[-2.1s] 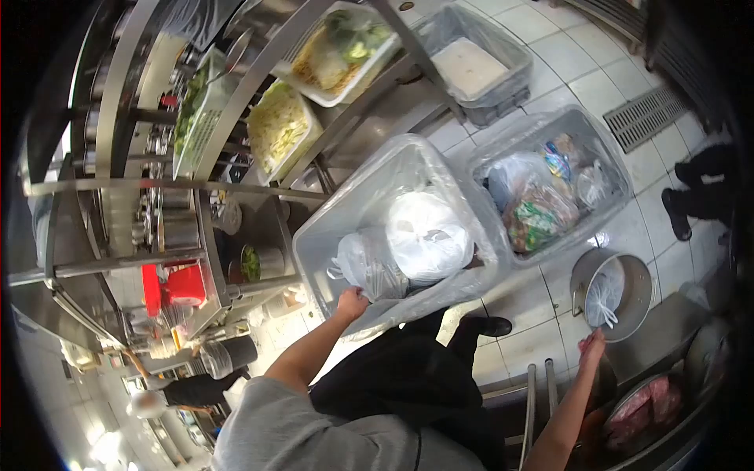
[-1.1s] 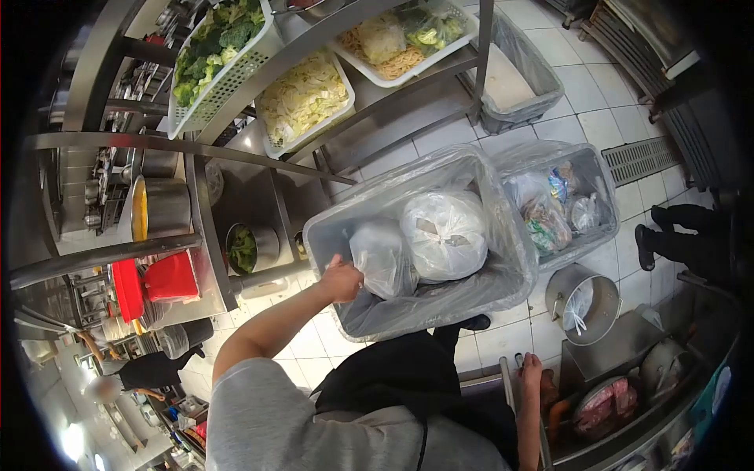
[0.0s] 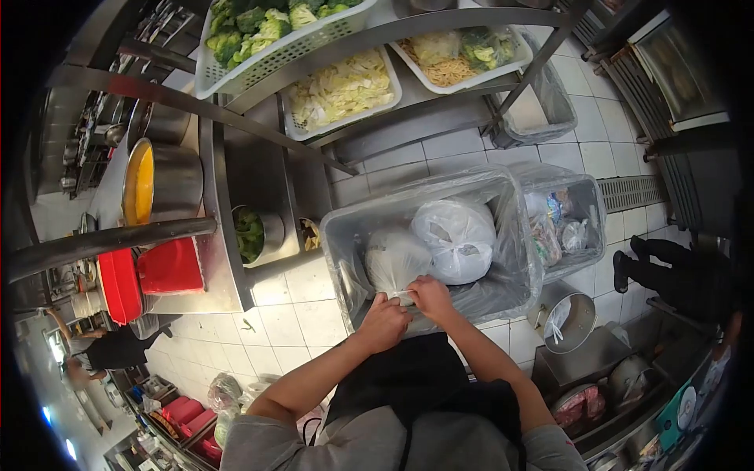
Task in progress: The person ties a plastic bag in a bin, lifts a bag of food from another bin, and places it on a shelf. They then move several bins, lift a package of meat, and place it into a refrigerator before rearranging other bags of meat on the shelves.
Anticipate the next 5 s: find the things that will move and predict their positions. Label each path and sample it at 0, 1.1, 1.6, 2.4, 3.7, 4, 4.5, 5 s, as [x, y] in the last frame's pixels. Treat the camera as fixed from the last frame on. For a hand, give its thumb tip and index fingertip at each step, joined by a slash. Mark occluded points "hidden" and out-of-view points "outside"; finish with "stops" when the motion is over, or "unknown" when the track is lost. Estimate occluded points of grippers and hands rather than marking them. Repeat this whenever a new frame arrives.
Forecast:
small translucent plastic bag of food: [397, 261] [512, 334] [640, 368] [597, 328] hidden hidden [574, 317] [574, 317]
left hand: [402, 325]/[408, 322] [594, 354]/[600, 359] [677, 385]/[674, 388] [557, 372]/[559, 366] [259, 73]/[270, 67] [259, 38]/[269, 32] [361, 161]/[363, 158] [359, 261]/[359, 258]
right hand: [411, 295]/[409, 287] [604, 325]/[612, 324] [679, 371]/[683, 372] [588, 345]/[588, 342] outside outside outside [368, 340]/[362, 340]

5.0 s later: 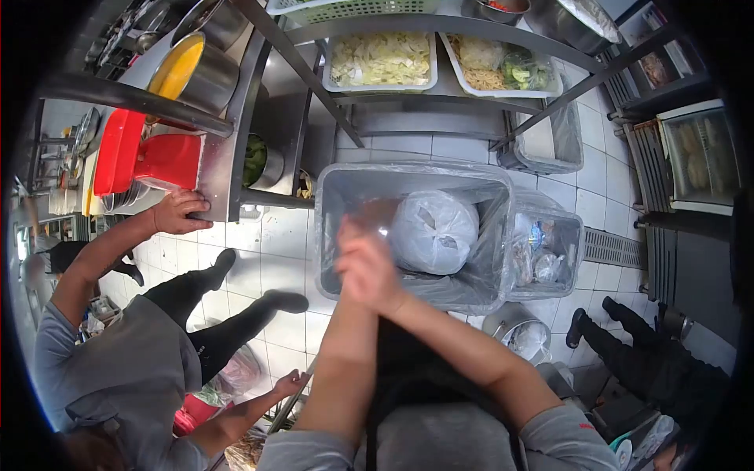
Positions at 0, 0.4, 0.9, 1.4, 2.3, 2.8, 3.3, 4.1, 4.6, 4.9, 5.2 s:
large white tied plastic bag: [434, 232] [430, 232] [432, 231] [430, 232] [430, 234] [435, 237] [443, 231] [461, 225] [459, 242] [450, 245] [464, 239]
left hand: [347, 216]/[348, 214] [339, 362]/[339, 360] [344, 371]/[343, 367] [340, 369]/[339, 365] [442, 288]/[440, 273] [454, 268]/[452, 262] [446, 250]/[443, 250] [436, 246]/[431, 240] [465, 259]/[456, 253] [482, 258]/[469, 251] [482, 258]/[470, 250]
right hand: [350, 271]/[345, 267] [435, 240]/[435, 234] [428, 231]/[428, 230] [439, 237]/[443, 233] [445, 262]/[454, 266] [455, 268]/[462, 276] [445, 243]/[442, 244] [449, 229]/[442, 230] [468, 242]/[467, 255] [487, 240]/[488, 259] [490, 242]/[495, 260]

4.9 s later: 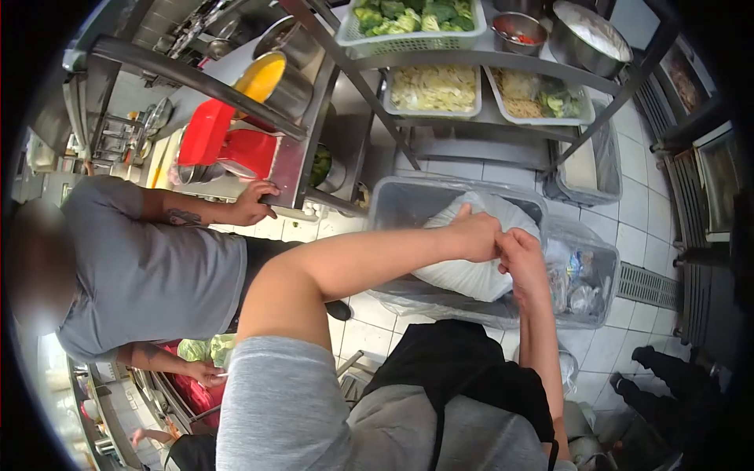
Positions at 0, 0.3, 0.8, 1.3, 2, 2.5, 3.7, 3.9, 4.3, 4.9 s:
large white tied plastic bag: [476, 245] [484, 240] [494, 242] [509, 245] [601, 351] [572, 395] [547, 385] stops
clear bag of food with green print: [550, 292] [550, 292] [550, 292] [550, 292] [550, 292] [550, 292] [550, 292] [547, 291] [543, 292] [627, 320]
left hand: [499, 254]/[489, 249] [499, 253]/[490, 247] [478, 246]/[475, 242] [524, 251]/[521, 242] [618, 387]/[617, 382] [581, 414]/[580, 412] [557, 335]/[555, 336] [544, 326]/[543, 328] [539, 323]/[539, 328] [551, 316]/[548, 312]
right hand: [499, 232]/[500, 250] [500, 233]/[505, 249] [501, 239]/[494, 241] [544, 243]/[535, 246] [636, 396]/[629, 395] [593, 418]/[588, 419] [546, 307]/[551, 305] [551, 291]/[559, 292] [549, 295]/[547, 298] [648, 321]/[640, 319]

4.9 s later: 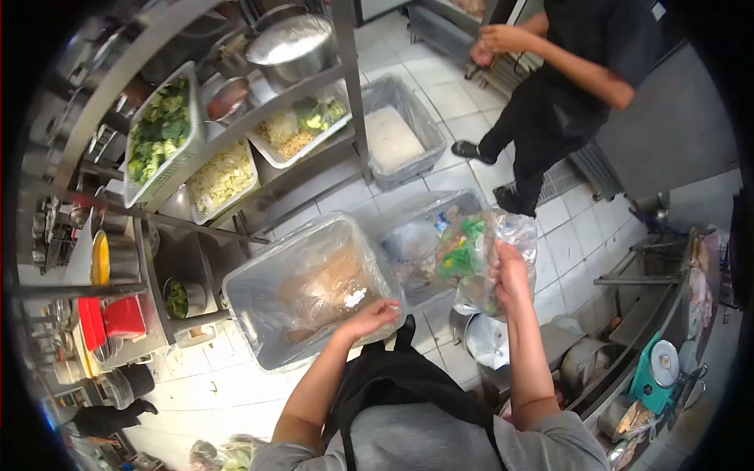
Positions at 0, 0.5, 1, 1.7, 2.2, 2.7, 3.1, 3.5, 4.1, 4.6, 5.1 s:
clear bag of food with green print: [483, 257] [390, 219] [200, 316] [148, 426] [135, 439] hidden hidden hidden hidden hidden hidden
left hand: [395, 310]/[399, 305] [293, 292]/[344, 232] [191, 388]/[200, 350] [163, 466]/[150, 450] outside/[143, 462] unknown
right hand: [499, 244]/[491, 248] [522, 159]/[469, 168] [156, 279]/[158, 286] [117, 418]/[118, 413] [123, 432]/[129, 428] unknown

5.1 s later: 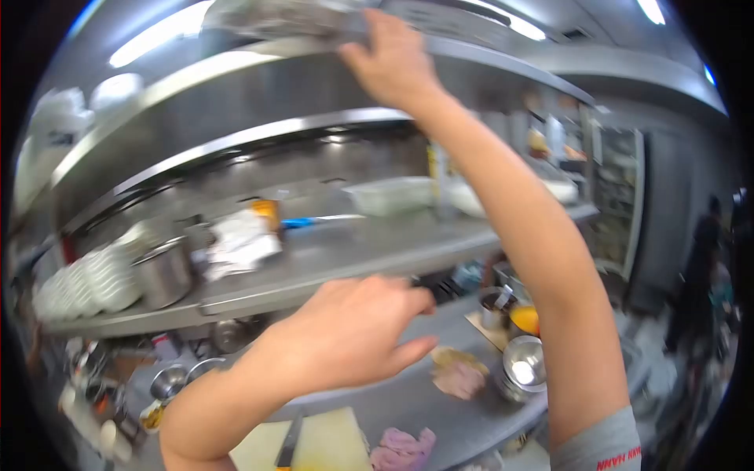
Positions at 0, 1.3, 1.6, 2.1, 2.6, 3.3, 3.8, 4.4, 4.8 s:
large gray bin with clear liner and brown residue: [597, 376] [597, 376] [597, 376] [597, 376] [599, 373] [597, 368] [597, 368] [615, 342] [624, 330]
left hand: [425, 339]/[417, 312] [587, 413]/[581, 414] [592, 405]/[585, 408] [587, 409]/[575, 411] [586, 415]/[569, 417] [588, 406]/[575, 415] [581, 405]/[577, 409] [596, 392]/[594, 394] [607, 366]/[604, 368]
right hand: [347, 51]/[369, 15] [627, 444]/[625, 445] [635, 465]/[635, 466] [669, 399]/[669, 401] [650, 360]/[648, 361] [623, 358]/[621, 353] [619, 356]/[617, 355] [624, 340]/[620, 341] [636, 329]/[633, 329]

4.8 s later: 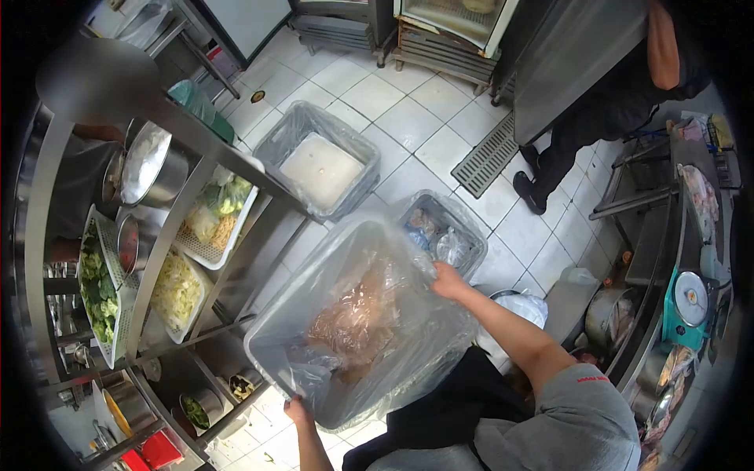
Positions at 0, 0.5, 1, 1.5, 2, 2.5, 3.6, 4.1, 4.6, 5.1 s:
large gray bin with clear liner and brown residue: [359, 320] [436, 250] [463, 215] [451, 216] [445, 211] [444, 212] [445, 174] [440, 183] [444, 201] [409, 231]
left hand: [298, 396]/[296, 394] [353, 292]/[349, 289] [383, 199]/[372, 195] [426, 308]/[400, 288] [349, 396]/[329, 384] [316, 355]/[287, 342] [145, 62]/[88, 93] [268, 134]/[220, 150] [388, 239]/[374, 239] [364, 288]/[356, 289]
right hand: [433, 283]/[429, 268] [525, 242]/[520, 229] [535, 244]/[536, 236] [522, 259]/[522, 259] [477, 286]/[470, 285] [493, 273]/[484, 273] [508, 198]/[511, 201] [510, 208]/[513, 210] [520, 220]/[525, 221] [492, 228]/[492, 229]

